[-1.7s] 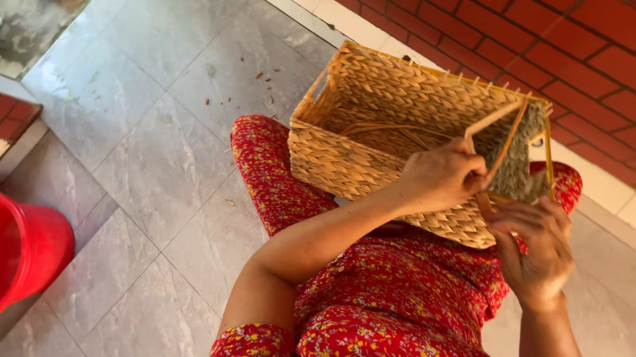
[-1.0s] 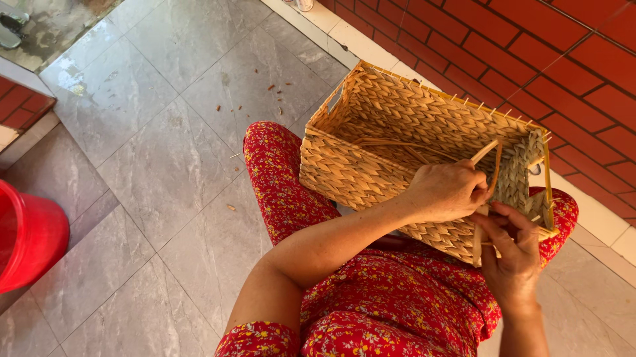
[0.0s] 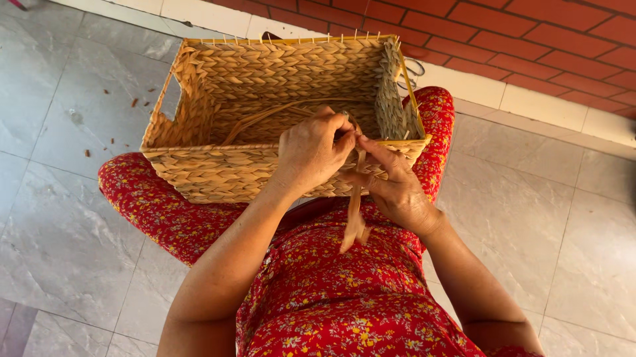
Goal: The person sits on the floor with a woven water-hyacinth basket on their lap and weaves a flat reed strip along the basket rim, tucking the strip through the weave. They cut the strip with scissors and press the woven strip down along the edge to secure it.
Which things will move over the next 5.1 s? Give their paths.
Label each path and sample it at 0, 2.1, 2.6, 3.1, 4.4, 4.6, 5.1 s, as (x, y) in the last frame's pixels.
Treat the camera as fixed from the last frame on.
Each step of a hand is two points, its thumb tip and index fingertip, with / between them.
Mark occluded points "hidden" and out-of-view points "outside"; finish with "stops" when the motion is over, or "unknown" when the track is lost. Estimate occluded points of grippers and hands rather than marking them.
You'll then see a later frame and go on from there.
woven water-hyacinth basket: (283, 117) (299, 117) (305, 115) (295, 119) (283, 122) (280, 118) (280, 117)
flat reed strip: (355, 203) outside (421, 45) (459, 67) (373, 76) (358, 80) (369, 86)
left hand: (355, 135)/(347, 136) (378, 127)/(371, 131) (380, 125)/(376, 129) (384, 130)/(382, 130) (359, 144)/(350, 144) stops

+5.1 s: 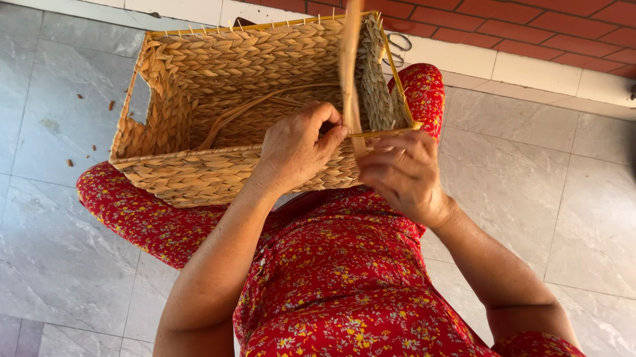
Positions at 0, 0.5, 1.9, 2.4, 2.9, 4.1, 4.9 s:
flat reed strip: (350, 69) (368, 234) (435, 46) (410, 40) (388, 60) (361, 70) (358, 109)
left hand: (347, 131)/(335, 130) (348, 125)/(338, 127) (359, 142)/(349, 135) (355, 132)/(344, 133) (347, 136)/(339, 133) stops
right hand: (361, 175)/(365, 174) (384, 194)/(371, 179) unknown

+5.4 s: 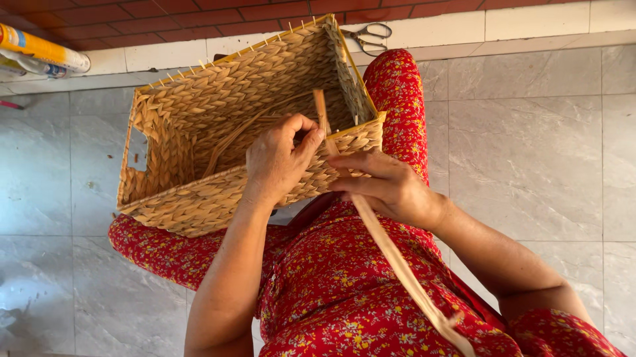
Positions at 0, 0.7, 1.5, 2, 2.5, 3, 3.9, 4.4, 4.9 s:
flat reed strip: (383, 243) (411, 75) (324, 83) (330, 61) (338, 31) outside (355, 8) (345, 65) (324, 94)
metal scissors: (360, 37) (360, 37) (360, 37) (358, 12) (366, 37) (438, 65) (416, 49) (379, 81) (360, 103)
left hand: (324, 132)/(314, 132) (328, 146)/(322, 129) (311, 149)/(315, 148) unknown
right hand: (348, 201)/(335, 185) (545, 8)/(489, 29) outside (372, 12)/(369, 3) (377, 47)/(379, 26) (434, 78)/(439, 52) (397, 102)/(396, 12) (359, 129)/(370, 35) (345, 152)/(354, 64)

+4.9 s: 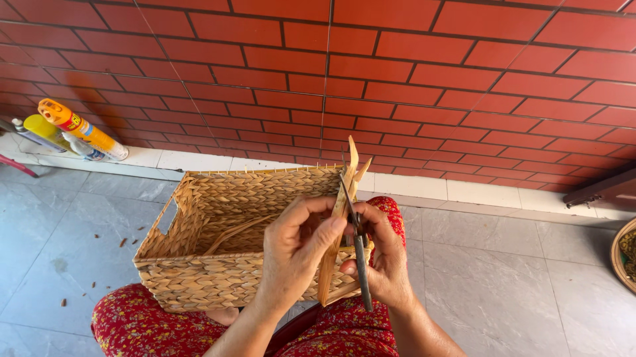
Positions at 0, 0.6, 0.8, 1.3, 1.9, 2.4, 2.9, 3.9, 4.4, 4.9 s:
woven water-hyacinth basket: (248, 240) (248, 240) (248, 240) (248, 240) (248, 240) (248, 240) (248, 240) (248, 240) (248, 234) (230, 232)
flat reed strip: (336, 226) (335, 242) (332, 243) (332, 252) (330, 253) (322, 260) (303, 328) (361, 194) (357, 186) (363, 184)
metal scissors: (358, 236) (355, 245) (353, 243) (354, 240) (356, 241) (355, 239) (350, 189) (307, 223) (291, 236) (291, 236)
left hand: (339, 224)/(342, 209) (334, 225)/(340, 222) (329, 227)/(335, 226) (334, 235)/(338, 233) (333, 241)/(335, 223) (325, 243)/(329, 227) (291, 319)/(285, 308) (279, 227)/(269, 195) (312, 265)/(315, 255) (197, 269)/(199, 258)
right hand: (344, 270)/(355, 209) (339, 277)/(351, 216) (337, 277)/(348, 218) (340, 279)/(347, 220) (344, 278)/(346, 221) (345, 275)/(349, 222) (345, 214)/(345, 180) (349, 226)/(346, 215) (391, 145)/(388, 156) (358, 186)/(355, 187)

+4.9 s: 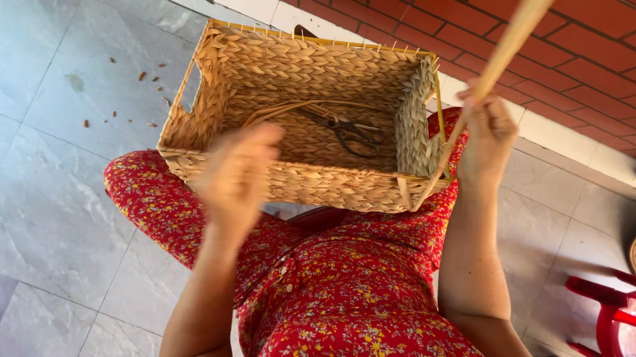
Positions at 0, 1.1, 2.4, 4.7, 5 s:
woven water-hyacinth basket: (306, 121) (291, 123) (275, 121) (277, 148) (277, 148)
flat reed strip: (475, 99) (341, 126) (384, 64) (388, 91) (404, 99)
left hand: (262, 156)/(265, 143) (313, 181)/(306, 177) (302, 142)/(295, 140) (369, 164)/(358, 167) (371, 167)/(358, 166)
right hand: (468, 99)/(461, 99) (381, 169)/(389, 166) (394, 110)/(397, 109) unknown

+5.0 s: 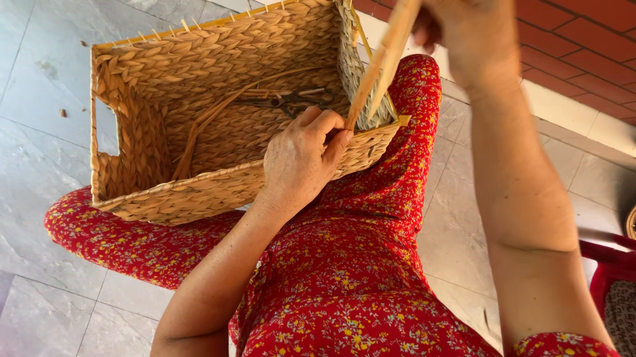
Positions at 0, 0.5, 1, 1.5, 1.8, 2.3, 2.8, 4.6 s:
flat reed strip: (386, 55) (367, 67) (346, 67) (343, 94) (356, 134) (367, 210) (383, 210) (405, 59)
left hand: (351, 134)/(337, 134) (347, 140)/(336, 136) (345, 147)/(336, 132) (346, 131)/(337, 132) (349, 130)/(336, 132) (347, 128)/(336, 131) (348, 127)/(333, 128) (361, 134)/(345, 130)
right hand: outside outside/(369, 22) (339, 44)/(337, 62) (354, 152)/(356, 141) (403, 209)/(408, 203) (363, 174)/(349, 166) (376, 186)/(381, 156) outside

